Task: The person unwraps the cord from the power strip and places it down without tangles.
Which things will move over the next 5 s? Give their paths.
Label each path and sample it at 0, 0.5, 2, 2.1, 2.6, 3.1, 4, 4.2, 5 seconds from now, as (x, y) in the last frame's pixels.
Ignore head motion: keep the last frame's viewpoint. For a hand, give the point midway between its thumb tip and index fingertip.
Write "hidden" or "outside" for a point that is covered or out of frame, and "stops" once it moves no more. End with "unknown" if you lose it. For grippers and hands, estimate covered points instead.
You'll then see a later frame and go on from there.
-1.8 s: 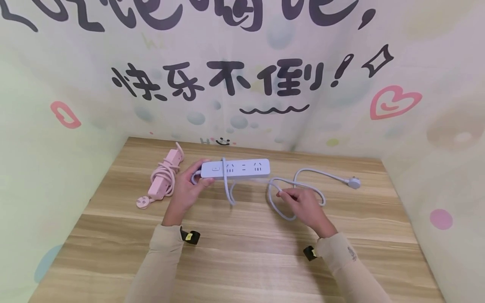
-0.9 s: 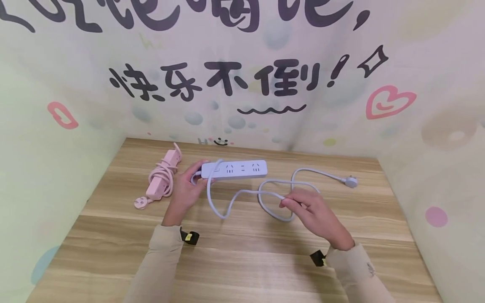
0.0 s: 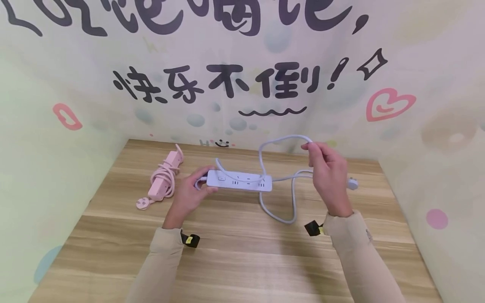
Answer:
light blue power strip with cord: (239, 181) (234, 174) (227, 171) (228, 173) (230, 177) (236, 181) (236, 185) stops
left hand: (215, 177) (207, 174) (211, 177) (212, 177) (216, 189) (226, 193) (209, 185) (182, 178) (146, 191)
right hand: (305, 146) (311, 151) (286, 218) (285, 219) (283, 219) (283, 219) (284, 200) (272, 186) (203, 156)

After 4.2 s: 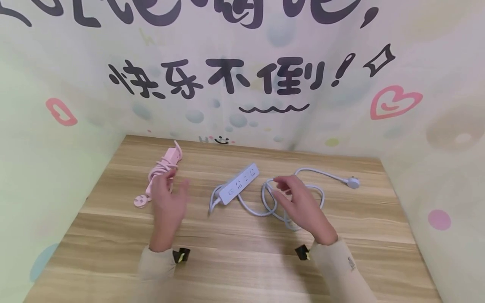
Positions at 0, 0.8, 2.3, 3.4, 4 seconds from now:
pink power strip with cord: (164, 170) (163, 171) (165, 175) (210, 153) (247, 160)
left hand: (180, 177) (143, 189) (152, 186) (188, 161) (227, 163)
right hand: (273, 186) (202, 154) (181, 159) (240, 148) (274, 173)

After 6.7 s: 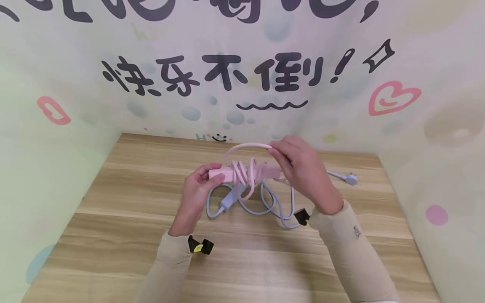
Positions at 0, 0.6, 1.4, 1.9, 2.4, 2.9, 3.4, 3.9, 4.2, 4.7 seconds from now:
pink power strip with cord: (244, 173) (241, 174) (234, 168) (233, 166) (233, 167) (236, 171) (236, 175) (230, 171) stops
left hand: (222, 171) (218, 172) (210, 168) (209, 168) (209, 168) (212, 171) (212, 174) (205, 171) stops
right hand: (268, 151) (284, 149) (280, 190) (278, 210) (281, 215) (284, 176) (302, 130) (321, 152) (329, 165) (324, 174)

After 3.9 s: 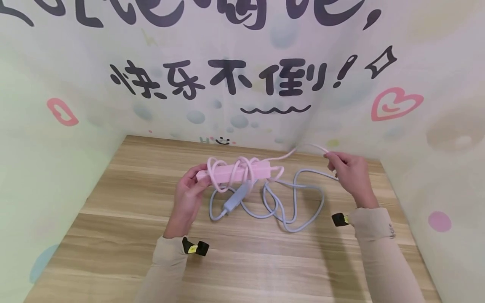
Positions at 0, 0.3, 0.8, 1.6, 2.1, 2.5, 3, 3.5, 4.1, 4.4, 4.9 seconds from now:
right hand: (324, 156) (332, 168) (327, 177) (280, 173) (264, 184) (265, 187) (265, 200) (277, 198) (292, 159) (294, 145) (291, 154)

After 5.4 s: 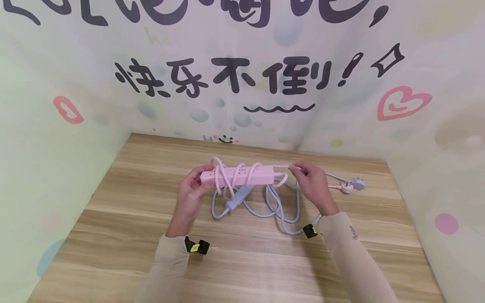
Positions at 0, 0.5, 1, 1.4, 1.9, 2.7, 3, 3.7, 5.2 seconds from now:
right hand: (289, 168) (284, 198) (294, 203) (300, 213) (313, 186) (331, 143) (332, 150) (341, 179) (266, 186)

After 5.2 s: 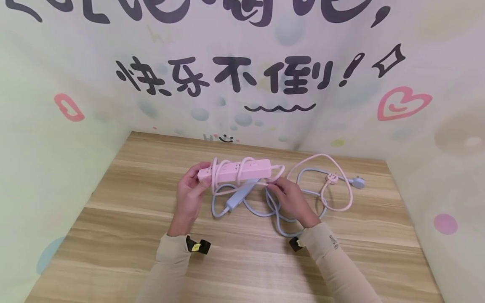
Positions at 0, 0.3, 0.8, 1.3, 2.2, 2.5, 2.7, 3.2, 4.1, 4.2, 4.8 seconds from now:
pink power strip with cord: (235, 171) (234, 171) (232, 171) (233, 171) (242, 178) (242, 179) (241, 180) (240, 182) (230, 171) (229, 169) (228, 167)
left hand: (211, 172) (210, 172) (209, 171) (211, 172) (218, 177) (218, 178) (216, 178) (216, 178) (207, 172) stops
right hand: (266, 185) (267, 189) (270, 198) (278, 212) (300, 166) (300, 139) (297, 131) (291, 150) (288, 191) (289, 198) (309, 210)

